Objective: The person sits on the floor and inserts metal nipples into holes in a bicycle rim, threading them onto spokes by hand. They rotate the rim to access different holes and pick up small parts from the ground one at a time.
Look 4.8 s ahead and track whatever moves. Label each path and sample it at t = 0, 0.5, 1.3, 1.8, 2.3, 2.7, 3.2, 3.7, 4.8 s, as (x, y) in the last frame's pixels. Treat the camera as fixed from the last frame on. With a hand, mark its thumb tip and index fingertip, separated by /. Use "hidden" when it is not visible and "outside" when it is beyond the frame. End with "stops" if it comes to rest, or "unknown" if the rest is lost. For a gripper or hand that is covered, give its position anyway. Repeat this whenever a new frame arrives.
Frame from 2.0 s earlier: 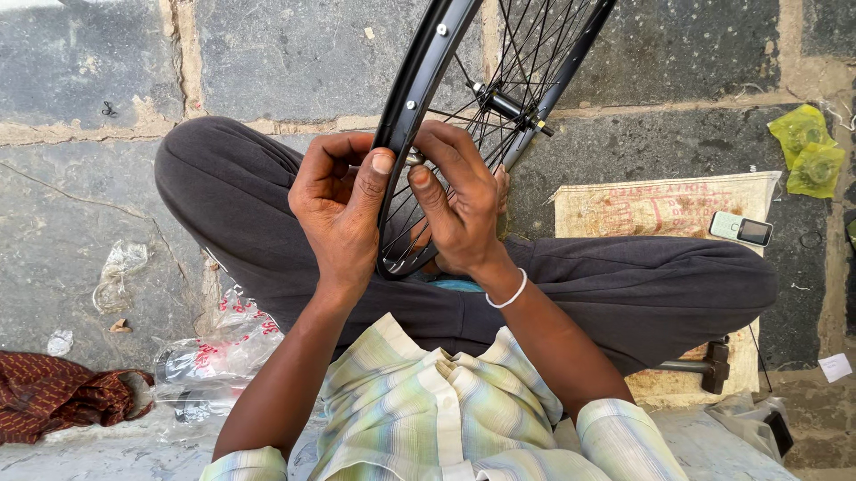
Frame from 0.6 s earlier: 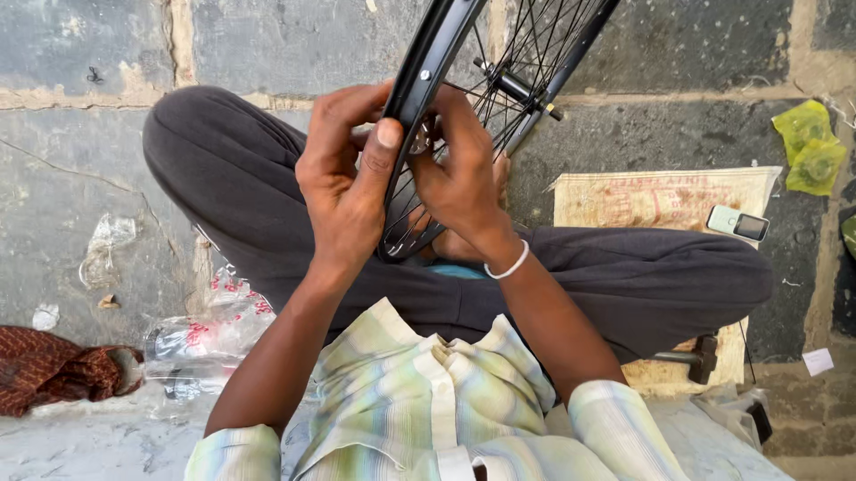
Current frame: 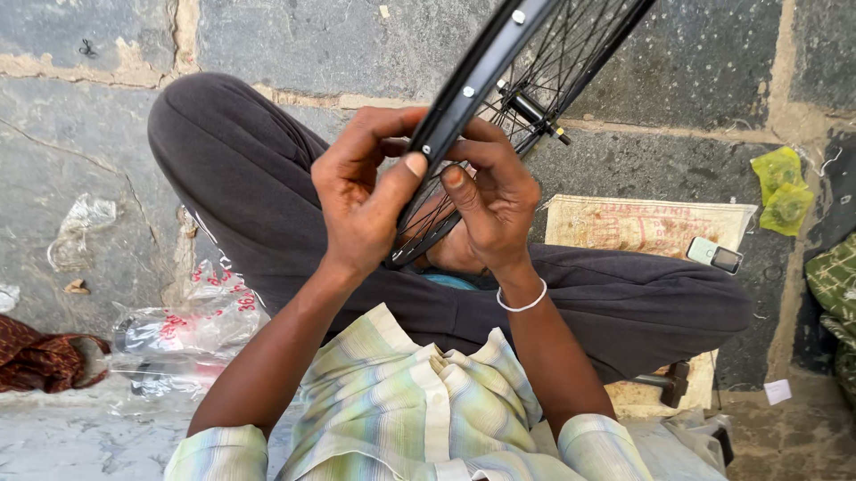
black spoked bicycle wheel: (524, 108) (519, 116) (554, 122) (564, 115) (548, 103) (555, 103) (551, 106) (552, 105) (514, 104)
small round metal spoke wrench: hidden hidden hidden (485, 153) (443, 177) (461, 178) (455, 181) (460, 178) hidden
left hand: (416, 154)/(418, 116) (430, 159)/(430, 134) (468, 90)/(450, 122) (452, 145)/(433, 181) (412, 162)/(408, 167) (430, 177)/(431, 159) (427, 168)/(424, 163) (434, 168)/(438, 151) (436, 185)/(455, 155)
right hand: (453, 175)/(455, 147) (454, 162)/(472, 128) (426, 179)/(446, 133) (469, 163)/(492, 144) (438, 198)/(439, 172) (447, 172)/(464, 146) (457, 193)/(464, 177) (449, 170)/(470, 164) (463, 195)/(500, 159)

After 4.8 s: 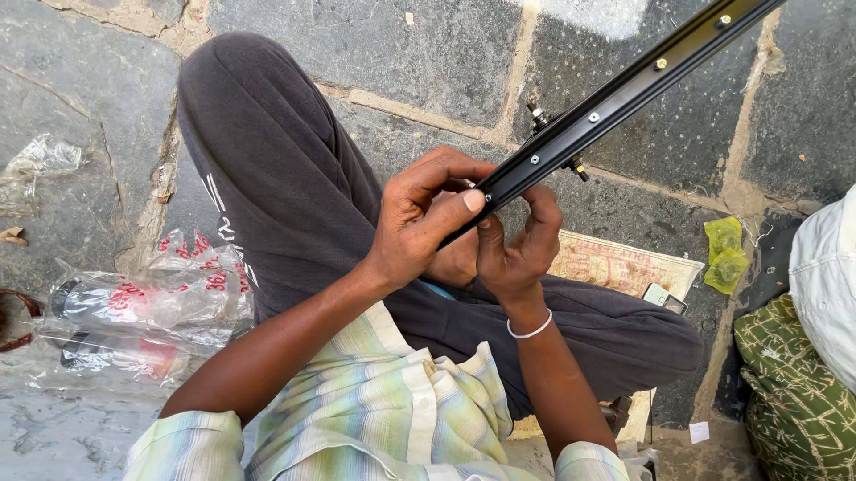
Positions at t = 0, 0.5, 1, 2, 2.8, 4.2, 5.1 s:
black spoked bicycle wheel: (558, 139) (575, 148) (599, 155) (575, 153) (577, 144) (548, 155) (590, 157)
small round metal spoke wrench: hidden (539, 166) (520, 192) hidden hidden (529, 181) (511, 199)
left hand: (469, 199)/(490, 175) (499, 146)/(458, 178) (500, 181)/(485, 167) (472, 195)/(483, 161) (484, 195)/(499, 158) (522, 134)/(482, 166) (488, 167)/(477, 172)
right hand: (484, 213)/(525, 186) (530, 188)/(552, 162) (485, 196)/(519, 154) (494, 212)/(510, 136) (510, 189)/(528, 170) (524, 189)/(541, 173) (509, 218)/(514, 202)

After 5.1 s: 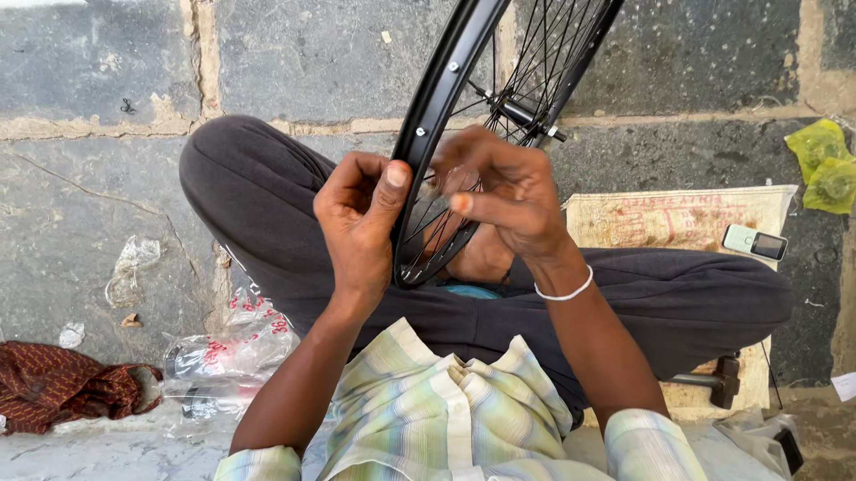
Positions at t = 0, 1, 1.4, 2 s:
black spoked bicycle wheel: (516, 112) (518, 120) (521, 107) (480, 114)
small round metal spoke wrench: (436, 183) (450, 182) (463, 172) hidden
left hand: (405, 158)/(408, 163) (427, 177)/(439, 159) (430, 164)/(436, 150) (345, 175)/(434, 157)
right hand: (440, 203)/(440, 185) (433, 184)/(448, 176) (439, 173)/(475, 156) (444, 197)/(462, 176)

